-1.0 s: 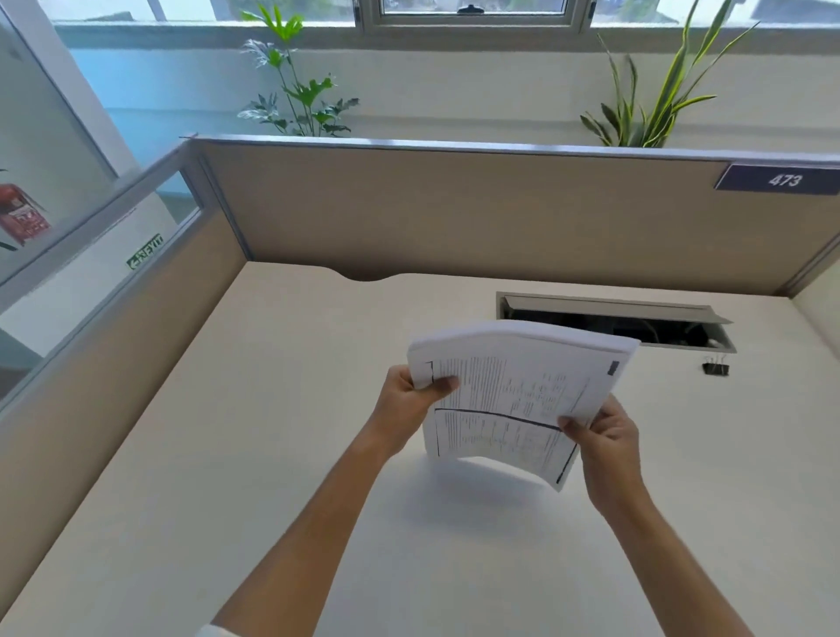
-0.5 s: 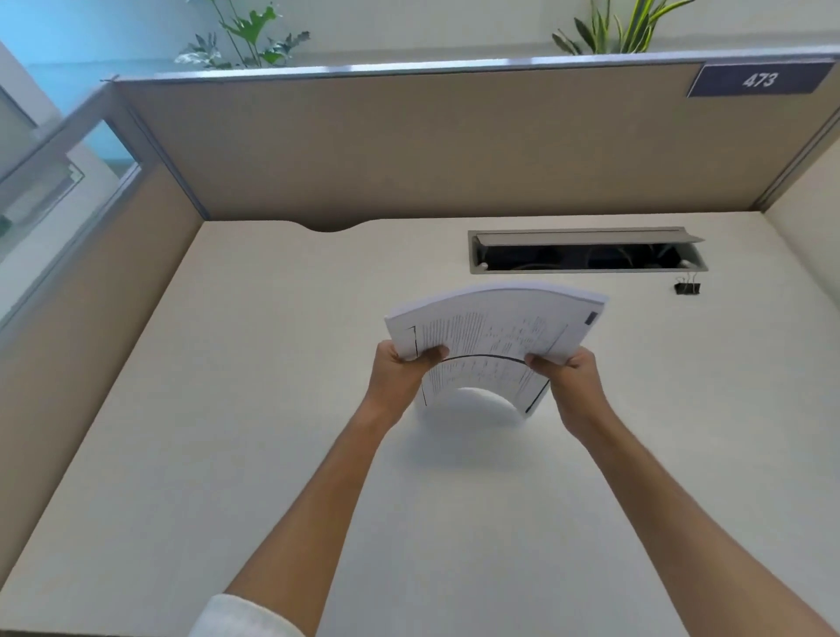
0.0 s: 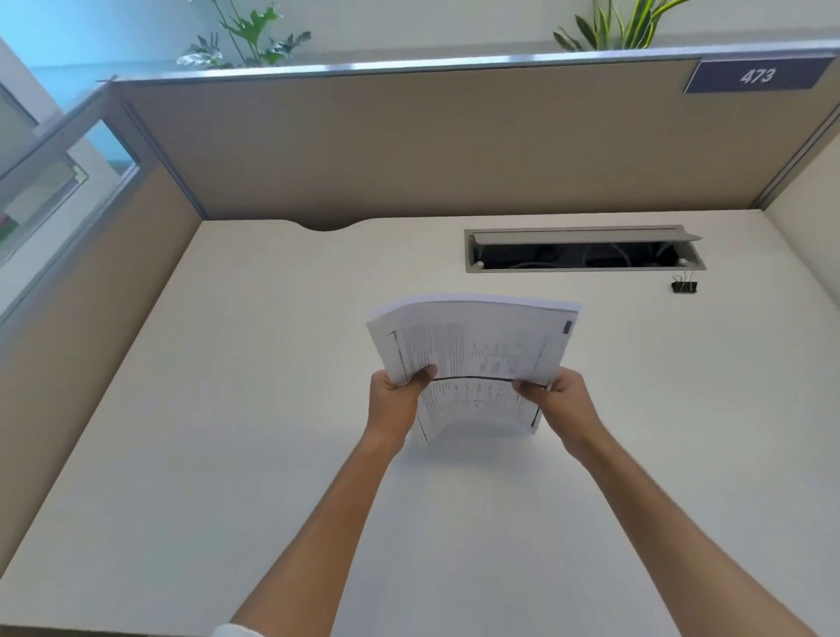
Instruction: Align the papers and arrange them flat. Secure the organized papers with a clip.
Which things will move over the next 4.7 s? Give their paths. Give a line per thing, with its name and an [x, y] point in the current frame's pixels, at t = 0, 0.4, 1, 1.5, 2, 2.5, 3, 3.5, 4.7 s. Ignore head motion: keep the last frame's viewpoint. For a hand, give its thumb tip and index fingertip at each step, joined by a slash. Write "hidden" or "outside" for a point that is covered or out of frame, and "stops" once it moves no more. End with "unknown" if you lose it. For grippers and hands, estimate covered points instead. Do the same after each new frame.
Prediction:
stack of printed papers: [475, 365] [457, 338] [506, 332] [491, 338] [491, 345] [549, 301] [618, 262] [609, 288] [598, 299]
left hand: [434, 367]/[432, 359] [419, 360]/[413, 343] [407, 341]/[406, 319] [427, 348]/[420, 334] [433, 350]/[429, 339] [478, 278]/[472, 273] [550, 241]/[546, 238] [560, 258]/[558, 255] [549, 272]/[544, 267]
right hand: [515, 381]/[509, 367] [561, 395]/[560, 389] [605, 311]/[594, 309] [560, 339]/[558, 332] [550, 358]/[547, 348] [615, 282]/[610, 283] [699, 235]/[676, 244] [702, 261]/[695, 255] [690, 276]/[693, 278]

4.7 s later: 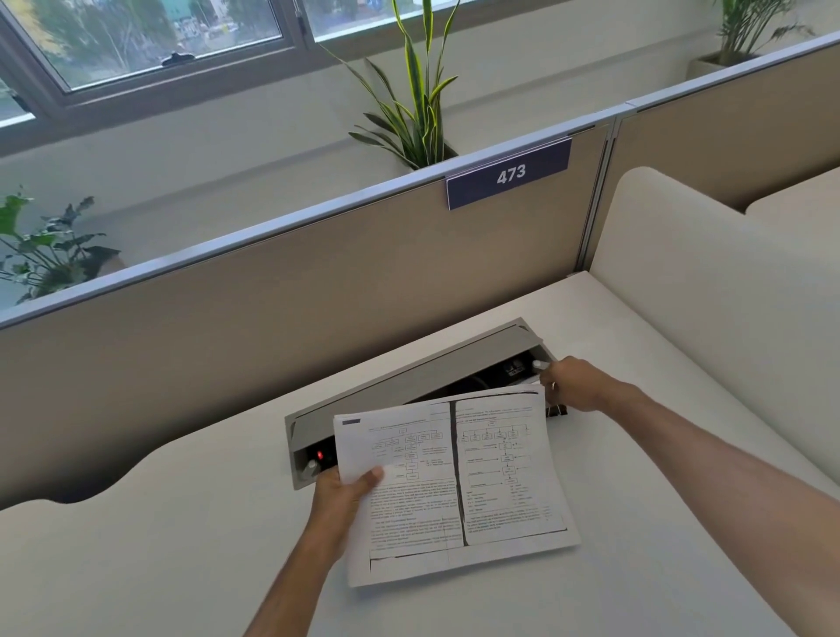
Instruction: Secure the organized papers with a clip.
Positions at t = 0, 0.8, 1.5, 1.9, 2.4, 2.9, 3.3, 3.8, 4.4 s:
stack of printed papers: [455, 483] [437, 526] outside outside outside outside [165, 619] [184, 559] [182, 565]
black binder clip: [555, 408] [450, 401] outside outside outside outside outside [57, 533] [68, 543]
left hand: [383, 476]/[378, 462] [351, 522]/[347, 510] outside outside outside outside outside [99, 582]/[98, 568] [88, 584]/[76, 574]
right hand: [546, 401]/[552, 400] [455, 402]/[445, 380] outside/[150, 624] outside outside/[81, 557] [294, 585]/[290, 580] [269, 563]/[256, 573] [262, 523]/[268, 522] [265, 525]/[293, 539]

